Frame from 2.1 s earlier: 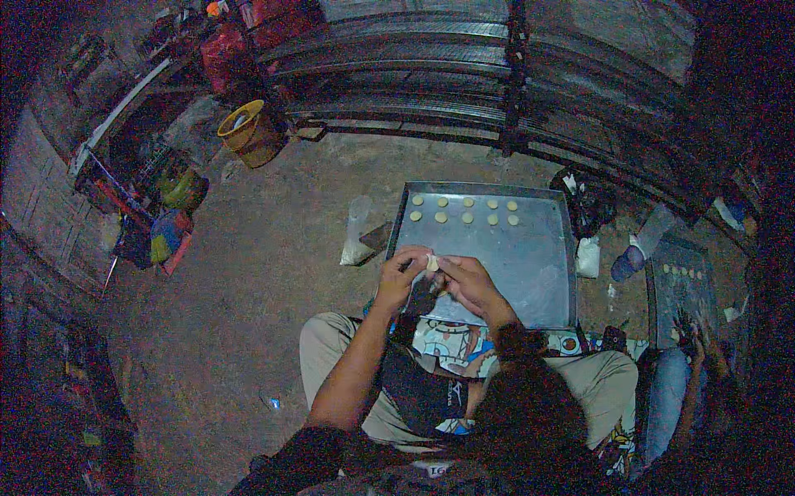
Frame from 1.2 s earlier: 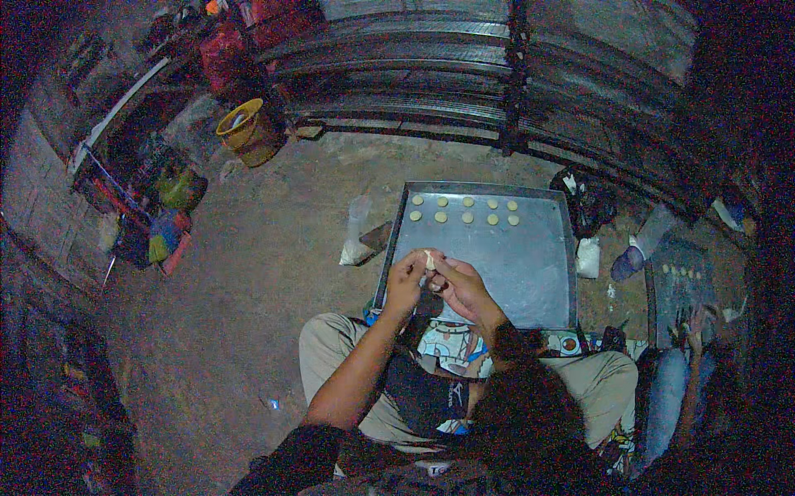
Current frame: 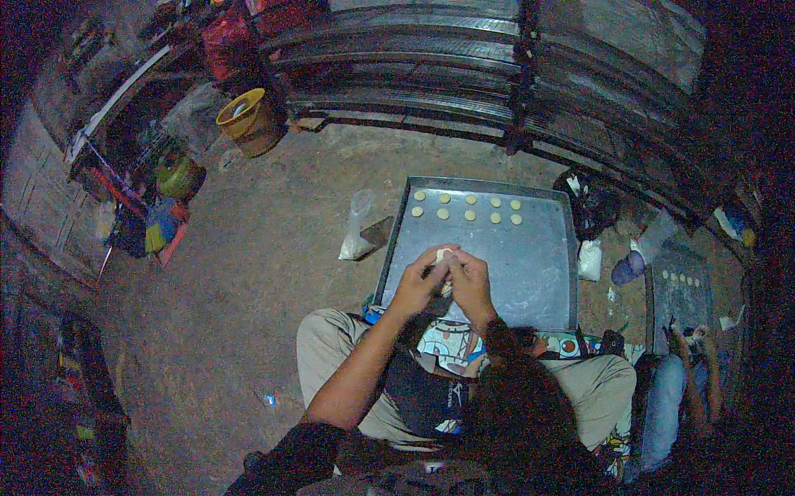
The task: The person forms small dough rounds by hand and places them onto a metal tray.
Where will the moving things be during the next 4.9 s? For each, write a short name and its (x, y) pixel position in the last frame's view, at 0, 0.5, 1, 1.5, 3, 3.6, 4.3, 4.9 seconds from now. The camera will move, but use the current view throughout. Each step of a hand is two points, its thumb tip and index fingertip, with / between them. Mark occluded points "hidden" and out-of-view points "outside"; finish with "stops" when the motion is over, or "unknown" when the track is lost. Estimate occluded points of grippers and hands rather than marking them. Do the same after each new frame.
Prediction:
left hand: (442, 258)/(450, 251) (424, 252)/(441, 255) (440, 258)/(445, 248) (430, 250)/(446, 245) (441, 261)/(444, 238) (443, 267)/(444, 248) (425, 253)/(425, 252) (432, 260)/(434, 248)
right hand: (446, 255)/(438, 261) (433, 262)/(426, 263) (448, 251)/(439, 257) (446, 253)/(430, 259) (450, 252)/(439, 258) (449, 253)/(437, 255) (425, 266)/(421, 259) (443, 253)/(435, 261)

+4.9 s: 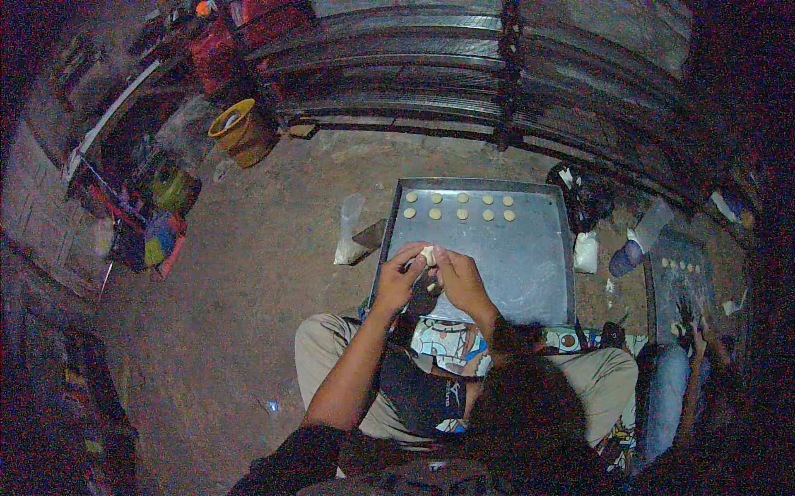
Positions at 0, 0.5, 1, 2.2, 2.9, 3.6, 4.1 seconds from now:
left hand: (425, 259)/(427, 248) (433, 264)/(431, 246) (422, 256)/(422, 244) (436, 257)/(437, 246) (436, 263)/(440, 245) stops

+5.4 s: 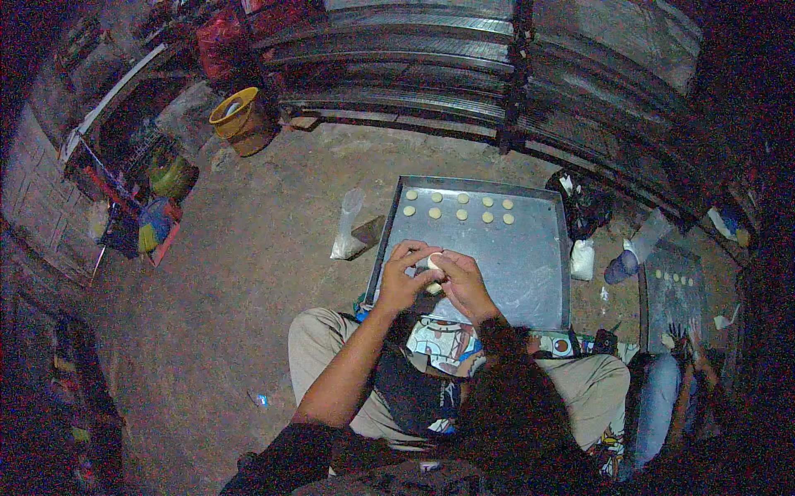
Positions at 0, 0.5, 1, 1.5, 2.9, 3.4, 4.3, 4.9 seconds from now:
small pale dough piece: (435, 262) (428, 259) (440, 254) (427, 250) (429, 254) (431, 250) (428, 246) (430, 253)
left hand: (436, 274)/(435, 253) (420, 259)/(416, 252) (431, 260)/(432, 259) (420, 254)/(419, 253) (418, 252)/(419, 257) (430, 259)/(430, 243) (425, 260)/(424, 244) (423, 255)/(426, 249)
right hand: (438, 257)/(427, 260) (430, 258)/(424, 264) (447, 249)/(441, 257) (429, 259)/(439, 247) (428, 265)/(433, 247) (443, 251)/(443, 251) (440, 256)/(439, 246) (432, 259)/(436, 249)

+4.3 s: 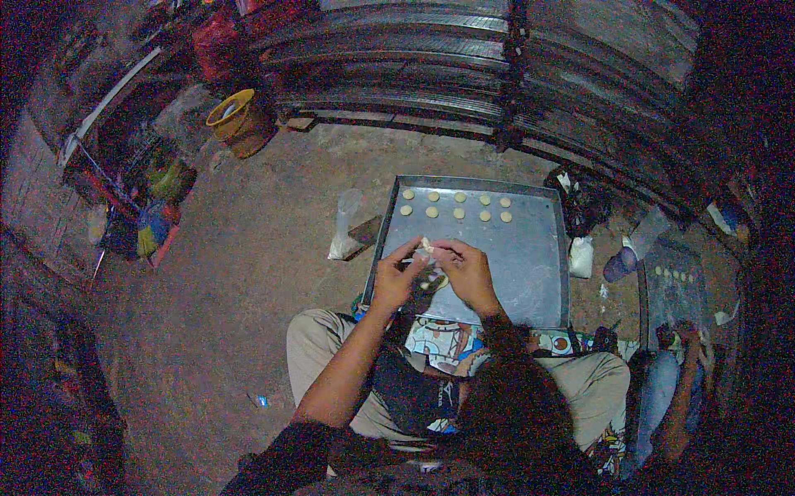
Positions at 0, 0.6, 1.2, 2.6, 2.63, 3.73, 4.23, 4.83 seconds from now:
small pale dough piece: (426, 244) (429, 251) (421, 253) (421, 257) (423, 256) (439, 261) stops
left hand: (423, 258)/(422, 242) (422, 254)/(425, 247) (423, 252)/(423, 246) (416, 252)/(429, 251) (418, 253)/(431, 250) (428, 262)/(437, 253) (425, 261)/(426, 251) (430, 264)/(429, 241)
right hand: (438, 255)/(437, 245) (431, 257)/(434, 247) (435, 254)/(436, 251) (423, 259)/(416, 268) (424, 259)/(417, 267) (442, 251)/(431, 257) (443, 249)/(431, 253) (436, 258)/(430, 250)

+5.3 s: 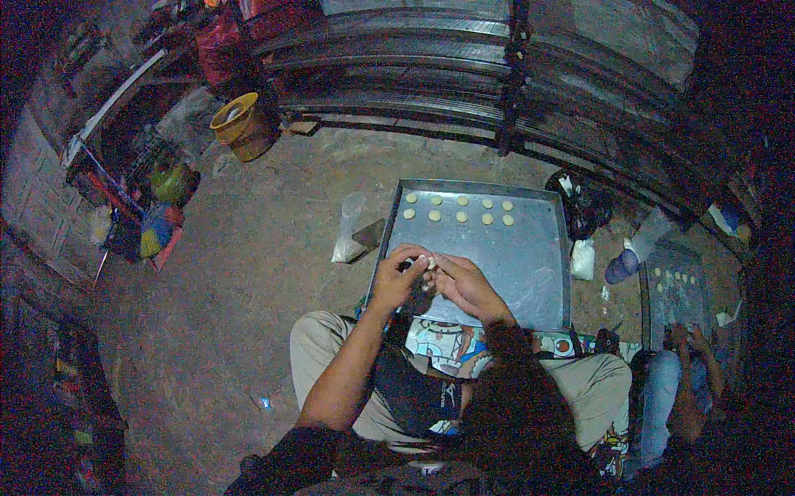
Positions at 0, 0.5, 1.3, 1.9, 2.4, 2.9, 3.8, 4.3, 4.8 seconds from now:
right hand: (439, 257)/(425, 259) (437, 259)/(428, 263) (437, 262)/(429, 271) (434, 256)/(425, 254) (441, 251)/(436, 249) (438, 254)/(434, 249) (440, 256)/(437, 254) (427, 267)/(430, 243) (428, 280)/(428, 251)

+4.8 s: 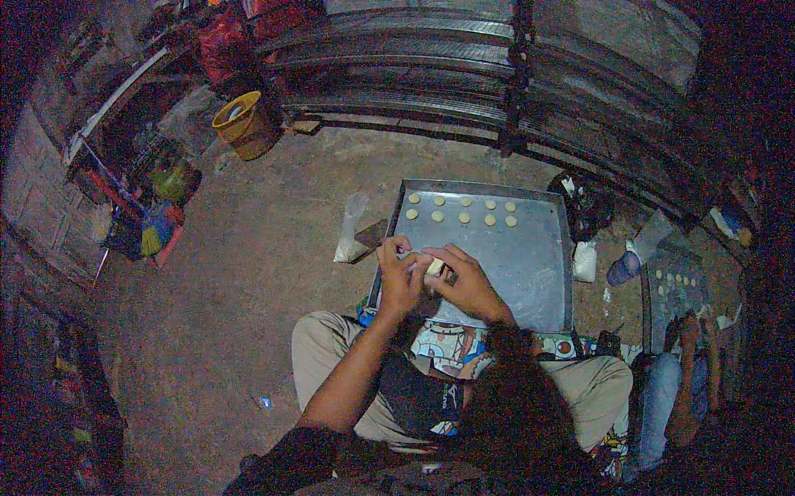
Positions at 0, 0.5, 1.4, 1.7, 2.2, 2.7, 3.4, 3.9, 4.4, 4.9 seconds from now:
small pale dough piece: (435, 267) (435, 272) (430, 268) (439, 260) (439, 265) (442, 266) (431, 265) (432, 267) (420, 255) (431, 266)
left hand: (426, 261)/(421, 260) (422, 260)/(420, 261) (423, 260)/(425, 259) (438, 266)/(439, 261) (434, 259)/(430, 262) (435, 263)/(440, 270) (425, 266)/(425, 264) (423, 265)/(423, 264) (417, 261)/(416, 253) (432, 272)/(438, 264)
right hand: (429, 282)/(430, 254) (433, 278)/(442, 271) (427, 280)/(432, 258) (437, 271)/(441, 253) (437, 273)/(440, 254) (435, 271)/(443, 258) (430, 275)/(434, 257) (427, 276)/(433, 264) (432, 264)/(430, 254) (434, 267)/(438, 266)

